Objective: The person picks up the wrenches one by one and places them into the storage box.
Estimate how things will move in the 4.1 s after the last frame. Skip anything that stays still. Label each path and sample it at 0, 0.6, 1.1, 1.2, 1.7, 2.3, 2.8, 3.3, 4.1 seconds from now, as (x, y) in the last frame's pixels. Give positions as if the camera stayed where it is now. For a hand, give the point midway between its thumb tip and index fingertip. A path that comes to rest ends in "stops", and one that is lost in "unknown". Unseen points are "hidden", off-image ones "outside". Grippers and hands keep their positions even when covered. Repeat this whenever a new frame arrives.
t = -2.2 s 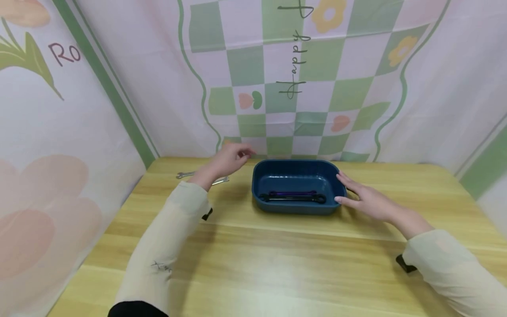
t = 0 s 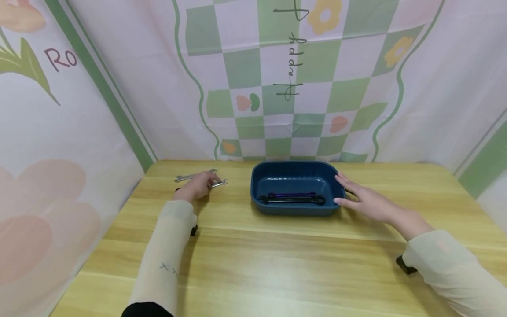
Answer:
shiny silver combination wrench: (212, 186) (210, 186) (212, 187) (213, 185) (218, 177) (231, 170) (254, 171) (275, 173) (299, 183)
left hand: (225, 185) (226, 184) (229, 185) (231, 184) (228, 178) (242, 170) (263, 171) (283, 173) (306, 182)

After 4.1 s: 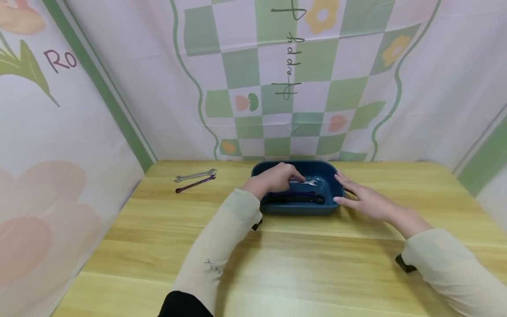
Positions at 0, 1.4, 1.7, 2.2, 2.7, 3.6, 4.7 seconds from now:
left hand: (305, 181) (307, 186) (307, 186) (307, 187) (307, 188) (308, 178) (282, 165)

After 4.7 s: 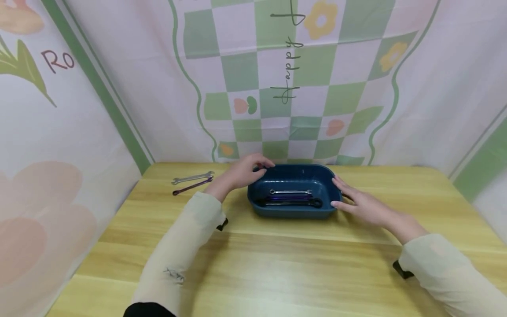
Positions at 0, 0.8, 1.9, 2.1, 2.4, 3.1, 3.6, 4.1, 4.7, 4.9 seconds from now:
left hand: (280, 168) (233, 176) (205, 185) (207, 185) (206, 186) (206, 188) stops

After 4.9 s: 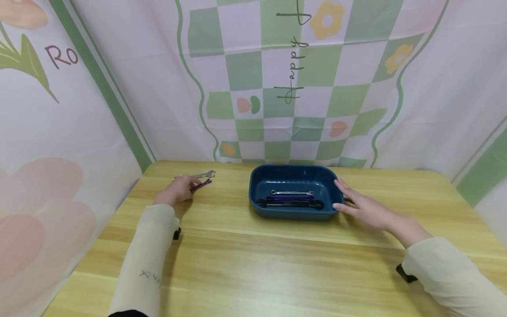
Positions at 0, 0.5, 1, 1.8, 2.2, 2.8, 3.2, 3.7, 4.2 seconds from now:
small purple wrench: (194, 188) (198, 185) (207, 177) (240, 169) (253, 170) (273, 170) (286, 172) (294, 179) (297, 183)
left hand: (206, 190) (213, 185) (217, 180) (249, 170) (262, 170) (281, 171) (293, 173) (303, 179) (308, 184)

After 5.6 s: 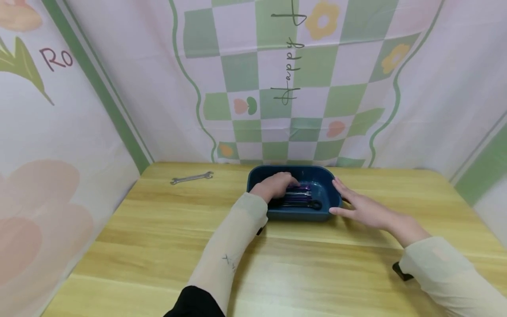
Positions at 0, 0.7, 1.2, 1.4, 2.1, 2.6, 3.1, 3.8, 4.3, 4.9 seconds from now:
left hand: (303, 187) (302, 190) (303, 190) (303, 190) (295, 180) (272, 174) (248, 177) (212, 179) (208, 175) (208, 177)

